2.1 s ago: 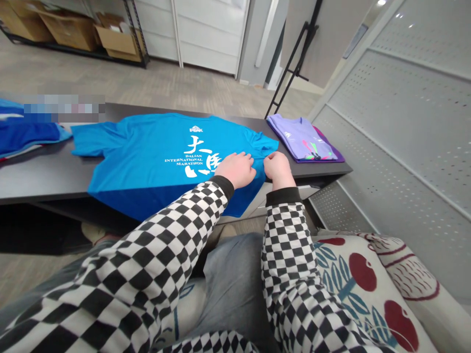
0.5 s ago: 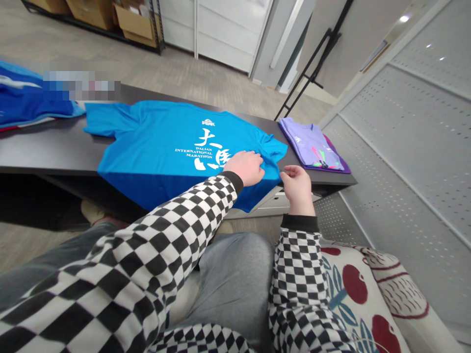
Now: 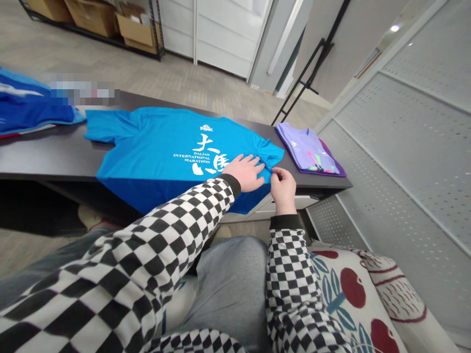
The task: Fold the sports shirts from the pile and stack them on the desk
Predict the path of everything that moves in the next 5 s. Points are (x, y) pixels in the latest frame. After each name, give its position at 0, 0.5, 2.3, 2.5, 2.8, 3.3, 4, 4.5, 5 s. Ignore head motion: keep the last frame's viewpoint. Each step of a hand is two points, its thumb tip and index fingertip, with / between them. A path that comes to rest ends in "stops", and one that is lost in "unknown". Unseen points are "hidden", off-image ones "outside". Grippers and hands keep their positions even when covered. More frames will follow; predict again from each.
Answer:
turquoise marathon T-shirt: (192, 155) (192, 156) (213, 166) (210, 163) (207, 164) (207, 164) (207, 164) (207, 164) (204, 167)
left hand: (263, 177)/(264, 165) (264, 179)/(263, 167) (109, 128)/(109, 123) (113, 124)/(111, 122) (164, 130)/(163, 121) (189, 134)/(184, 128) (215, 122)/(205, 115) (59, 245)/(67, 241) (121, 203)/(130, 194)
right hand: (275, 175)/(270, 171) (269, 156)/(272, 151) unknown

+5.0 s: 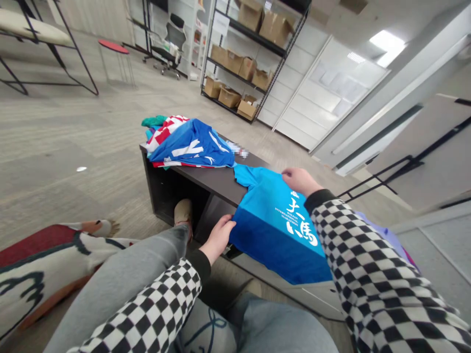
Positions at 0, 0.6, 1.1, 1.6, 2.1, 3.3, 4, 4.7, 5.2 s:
turquoise marathon T-shirt: (286, 221) (273, 225) (274, 219) (295, 231) (287, 228) (291, 227) (294, 226) stops
left hand: (233, 223)/(236, 218) (231, 242)/(232, 247) (232, 266)/(231, 273) (260, 308)/(250, 313) (275, 256)/(266, 269) (272, 174)/(270, 175) (283, 192)/(281, 182) (283, 190)/(279, 178) (291, 189)/(291, 180)
right hand: (282, 177)/(280, 177) (231, 167)/(235, 166) (252, 154)/(254, 154) (320, 191)/(320, 189) (307, 205)/(309, 204) (308, 205)/(311, 205) (312, 206)/(310, 201) (308, 233)/(306, 219) (352, 303)/(345, 297)

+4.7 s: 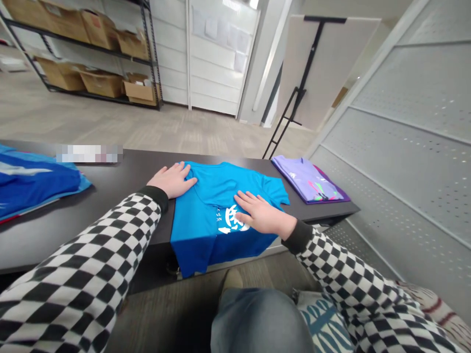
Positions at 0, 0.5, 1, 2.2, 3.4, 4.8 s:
turquoise marathon T-shirt: (222, 209) (222, 209) (210, 212) (228, 214) (216, 218) (216, 214)
left hand: (195, 178)/(189, 165) (196, 175)/(196, 162) (281, 267)/(275, 276) (264, 284)/(258, 292) (258, 237)/(256, 239) (228, 252)/(226, 260)
right hand: (235, 215)/(231, 197) (297, 250)/(292, 245) (273, 179)/(274, 175) (239, 147)/(247, 143) (216, 173)/(216, 170) (227, 183)/(226, 175)

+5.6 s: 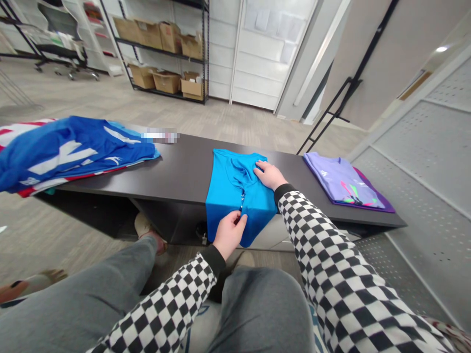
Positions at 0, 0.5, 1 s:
left hand: (246, 216)/(244, 224) (211, 229)/(210, 226) (215, 224)/(214, 214)
right hand: (255, 168)/(255, 162) (275, 166)/(270, 162) (228, 217)/(232, 217)

